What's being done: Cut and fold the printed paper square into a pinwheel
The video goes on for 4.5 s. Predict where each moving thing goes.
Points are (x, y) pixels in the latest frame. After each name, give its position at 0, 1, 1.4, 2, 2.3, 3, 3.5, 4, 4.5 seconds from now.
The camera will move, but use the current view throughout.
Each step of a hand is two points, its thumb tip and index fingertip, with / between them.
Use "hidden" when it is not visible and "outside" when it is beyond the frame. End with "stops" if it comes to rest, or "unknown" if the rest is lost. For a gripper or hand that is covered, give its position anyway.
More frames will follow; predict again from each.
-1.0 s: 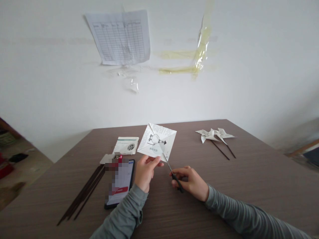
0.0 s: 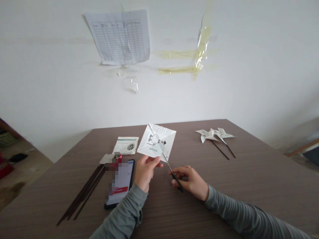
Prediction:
right hand: (164, 181)/(166, 178) (164, 179)/(165, 178) (165, 178)/(166, 177) (165, 177)/(165, 177) (166, 177)/(166, 177) (166, 177)/(165, 176) (166, 175)/(167, 175) stops

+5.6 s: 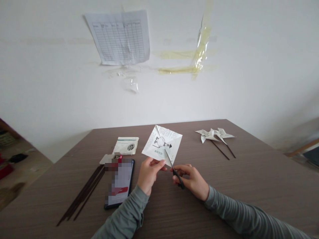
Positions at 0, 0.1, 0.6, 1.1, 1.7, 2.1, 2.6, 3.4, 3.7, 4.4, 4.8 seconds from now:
printed paper square with cartoon drawing: (162, 144) (162, 144) (162, 144) (162, 145) (159, 145) (166, 152) (170, 156) (170, 152) stops
black-handled scissors: (174, 171) (174, 171) (174, 171) (173, 172) (180, 167) (187, 155) (185, 158) (187, 157) (186, 157) (185, 159) (184, 160)
left hand: (168, 160)/(163, 160) (168, 161)/(163, 160) (167, 160)/(163, 160) (166, 158)/(160, 160) (161, 154)/(156, 159) (163, 157)/(161, 162) (168, 160)/(162, 166) (159, 149)/(161, 160) (168, 161)/(164, 159) (172, 166)/(169, 163) (172, 166)/(168, 163)
right hand: (167, 174)/(167, 175) (167, 174)/(167, 175) (167, 175)/(169, 177) (166, 180)/(168, 177) (175, 173)/(173, 167) (183, 158)/(181, 151) (182, 160)/(180, 154) (183, 160)/(183, 154) (182, 160)/(182, 154) (178, 161)/(180, 155) (177, 160)/(179, 155)

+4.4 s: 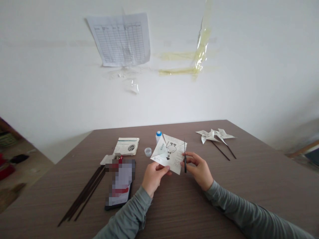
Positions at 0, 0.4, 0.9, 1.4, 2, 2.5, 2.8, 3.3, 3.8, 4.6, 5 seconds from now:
printed paper square with cartoon drawing: (170, 153) (170, 152) (169, 149) (161, 145) (155, 143) (152, 142) (153, 143) stops
black-handled scissors: (185, 160) (185, 161) (184, 161) (183, 161) (178, 170) (176, 175) stops
left hand: (173, 167)/(170, 164) (173, 167)/(169, 164) (170, 164)/(166, 163) (163, 160)/(161, 160) (161, 158)/(155, 158) stops
right hand: (179, 162)/(181, 156) (178, 161)/(180, 156) (178, 163)/(179, 156) (178, 164)/(176, 159) (174, 173)/(171, 171) (171, 181)/(169, 177) (170, 181)/(168, 179) stops

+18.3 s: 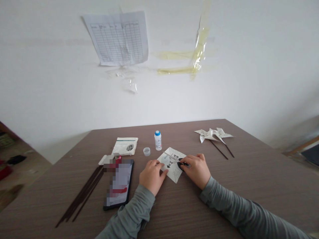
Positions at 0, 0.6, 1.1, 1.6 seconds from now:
black-handled scissors: (179, 163) (175, 164) (173, 164) (170, 165)
left hand: (163, 169)/(165, 167) (164, 172)/(168, 168) (164, 172)/(168, 167) (166, 175)/(169, 174)
right hand: (182, 164)/(179, 165) (183, 164)/(176, 164) (184, 165)/(179, 168) (177, 168)/(174, 171)

